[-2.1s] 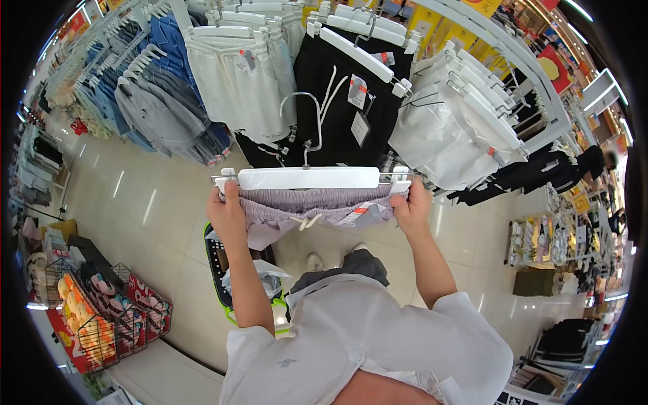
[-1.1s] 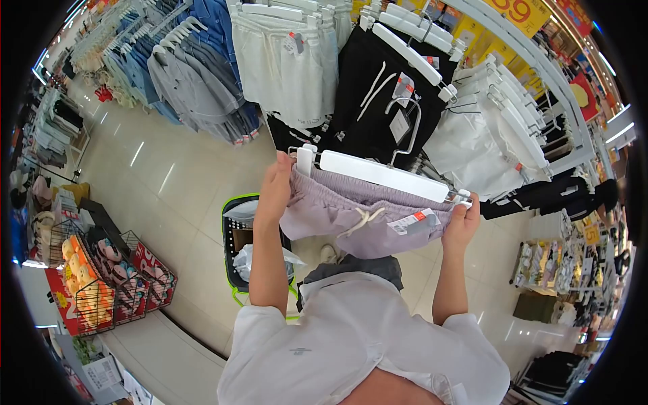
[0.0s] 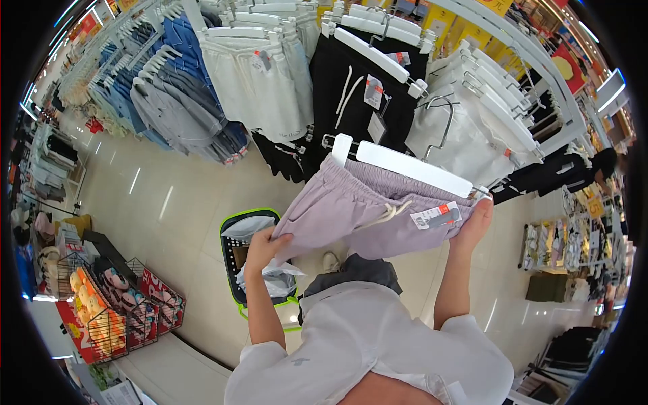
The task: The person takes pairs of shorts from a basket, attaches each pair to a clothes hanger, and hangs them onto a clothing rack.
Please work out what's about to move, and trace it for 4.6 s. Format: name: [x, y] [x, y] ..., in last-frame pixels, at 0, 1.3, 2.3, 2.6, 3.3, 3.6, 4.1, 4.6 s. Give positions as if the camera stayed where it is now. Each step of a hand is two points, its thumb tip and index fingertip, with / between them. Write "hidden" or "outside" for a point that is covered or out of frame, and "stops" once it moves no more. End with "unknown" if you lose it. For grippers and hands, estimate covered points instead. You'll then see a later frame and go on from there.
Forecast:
lilac drawstring shorts: [377, 211] [423, 210] [437, 81] [421, 92] [417, 124] [416, 145] stops
white clip hanger: [415, 169] [464, 174] [407, 36] [382, 46] [370, 45] [370, 45] hidden hidden
left hand: [293, 238]/[288, 236] [297, 235]/[295, 239] [322, 286]/[324, 288] [331, 302]/[333, 305] [325, 312]/[330, 315] [317, 316]/[321, 317] [295, 320]/[298, 323] [285, 314]/[289, 314]
right hand: [488, 200]/[476, 190] [529, 206]/[522, 191] [453, 58]/[463, 54] [424, 63]/[431, 58] [412, 140]/[415, 136] [410, 222]/[412, 223] [368, 215]/[370, 217] [336, 208]/[343, 209]

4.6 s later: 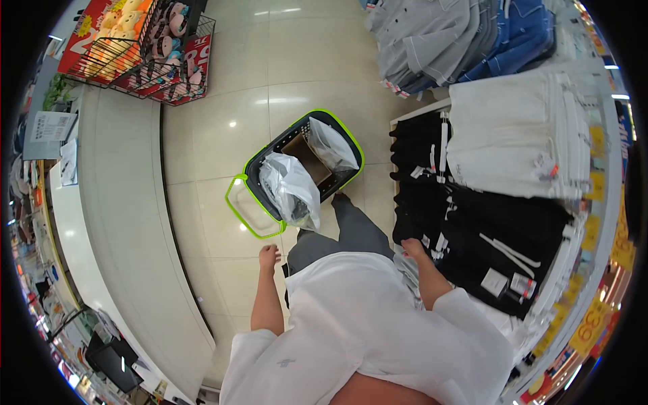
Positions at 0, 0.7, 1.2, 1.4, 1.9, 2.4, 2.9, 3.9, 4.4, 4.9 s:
translucent plastic garment bag: [331, 145] [331, 145] [330, 146] [331, 143] [337, 149] [361, 206] [383, 242] [403, 255] [434, 242] [402, 190]
white shorts with dark piping: hidden hidden [332, 144] [332, 141] [336, 145] [338, 211] [369, 233] [425, 289] [429, 246] [416, 234]
left hand: [276, 246]/[277, 247] [310, 303]/[310, 308] [311, 317]/[311, 321] [305, 309]/[304, 314] [351, 180]/[339, 179] [370, 229]/[369, 225] [403, 309]/[405, 304] [357, 220]/[347, 219] [447, 245]/[443, 212] [387, 194]/[388, 189]
right hand: [400, 240]/[401, 246] [344, 165]/[345, 161] [347, 174]/[347, 169] [344, 171]/[345, 172] [351, 210]/[351, 209] [369, 226]/[369, 220] [369, 232]/[380, 224] [434, 308]/[436, 296] [398, 283]/[398, 268] [426, 248]/[432, 237]

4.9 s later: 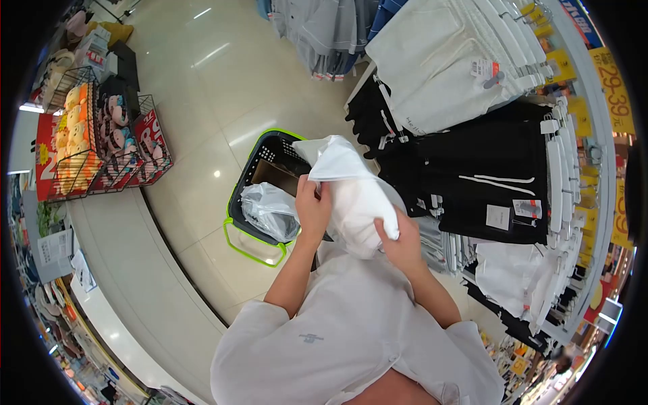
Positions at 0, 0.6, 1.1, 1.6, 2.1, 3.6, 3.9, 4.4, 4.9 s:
translucent plastic garment bag: [342, 172] [370, 161] [323, 187] [292, 174] [285, 164] [303, 167] stops
white shorts with dark piping: [360, 211] [400, 227] [455, 236] [446, 246] [444, 241] [460, 307] [453, 340] [457, 347] [468, 366]
left hand: [323, 184]/[321, 180] [333, 201]/[330, 187] [298, 187]/[294, 180] [255, 179]/[250, 175] [249, 170]/[241, 164] [438, 299]/[439, 293] [443, 335]/[450, 320] [454, 343]/[466, 337] [462, 358]/[475, 354]
right hand: [379, 220]/[379, 206] [439, 218]/[438, 209] [489, 248]/[485, 229] [475, 253]/[476, 239] [474, 246]/[475, 234] [463, 323]/[465, 315] [439, 353]/[446, 343] [423, 366]/[422, 361] [472, 373]/[480, 370]

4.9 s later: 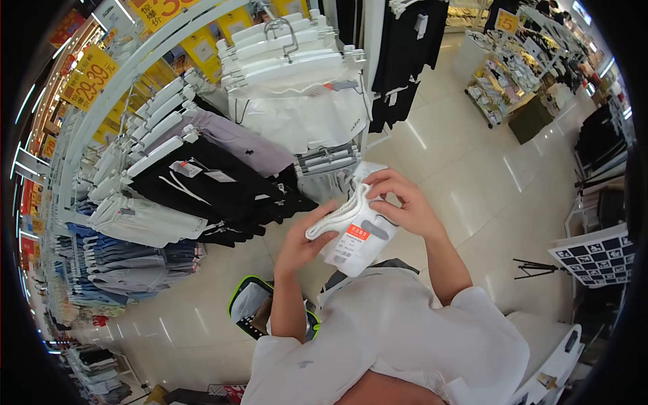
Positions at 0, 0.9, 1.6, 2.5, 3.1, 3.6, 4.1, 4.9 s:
white shorts with dark piping: [356, 221] [313, 224] [281, 203] [294, 174] [332, 152] [347, 135] [350, 154] [373, 152]
left hand: [337, 234]/[337, 209] [304, 240]/[297, 227] [226, 216]/[222, 214] [234, 176]/[221, 158] [262, 136]/[258, 132] [362, 142]/[360, 126] [325, 181]/[319, 175] [355, 155]/[343, 133]
right hand: [376, 208]/[371, 193] [347, 194]/[346, 191] [371, 173]/[375, 168] [377, 159]/[371, 155] [413, 120]/[408, 124] [358, 153]/[354, 137] [378, 118]/[378, 113] [369, 143]/[370, 135]

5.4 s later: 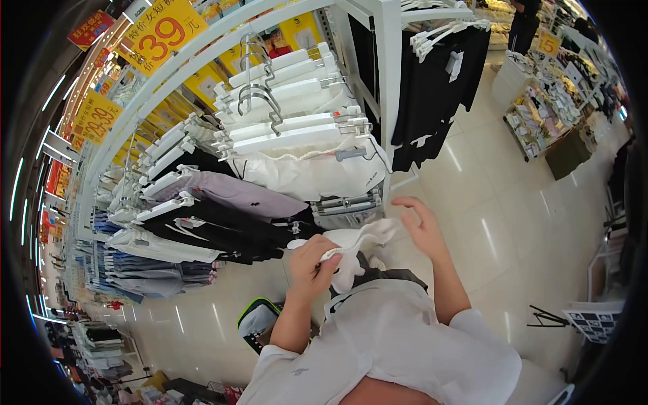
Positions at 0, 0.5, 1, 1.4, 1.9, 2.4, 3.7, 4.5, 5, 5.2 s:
white shorts with dark piping: [349, 250] [340, 254] [339, 231] [344, 228] [347, 243] [351, 240] [303, 264] [288, 263] [312, 255] [321, 246]
white clip hanger: [283, 141] [283, 141] [283, 141] [283, 141] [283, 141] [283, 141] [271, 148] [322, 226] [348, 239] [348, 241]
left hand: [339, 252]/[338, 247] [314, 263]/[312, 257] [256, 216]/[266, 230] [258, 208]/[268, 221] [292, 227]/[281, 223] [305, 261]/[298, 239] [265, 245]/[266, 249] [265, 242]/[269, 241] [352, 247]/[348, 239] [355, 246]/[350, 239]
right hand: [398, 217]/[396, 204] [378, 221]/[374, 205] [423, 201]/[426, 197] [429, 197]/[432, 193] [418, 201]/[419, 191] [413, 196]/[412, 189] [336, 142]/[345, 142] [399, 195]/[388, 203] [358, 208]/[350, 226] [364, 204]/[354, 227]

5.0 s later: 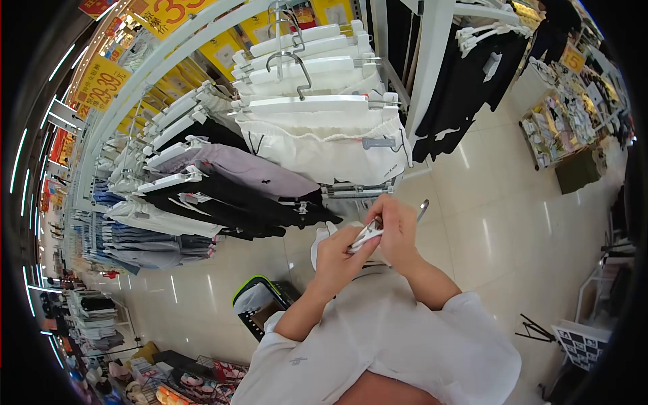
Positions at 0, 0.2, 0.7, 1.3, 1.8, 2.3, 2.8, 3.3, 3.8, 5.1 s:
white shorts with dark piping: [329, 246] [339, 237] [357, 230] [365, 236] [354, 235] [327, 230] [323, 261] [321, 253] [324, 243] [311, 229]
white clip hanger: [369, 232] [369, 233] [383, 237] [380, 237] [395, 234] [346, 233] [333, 238] [301, 218] [321, 211] [317, 209]
left hand: [373, 240]/[369, 232] [376, 240]/[372, 232] [377, 245]/[374, 231] [343, 226]/[352, 217] [338, 225]/[345, 233] [232, 245]/[267, 239] [211, 252]/[235, 236] [206, 230]/[222, 221] [228, 205]/[255, 211] [373, 253]/[366, 234]
right hand: [386, 201]/[374, 219] [393, 197]/[378, 220] [418, 196]/[393, 222] [405, 216]/[393, 224] [367, 226]/[373, 225] [371, 254]/[375, 252] [364, 235]/[363, 213] [384, 245]/[377, 229] [389, 235]/[386, 231] [374, 225]/[368, 209]

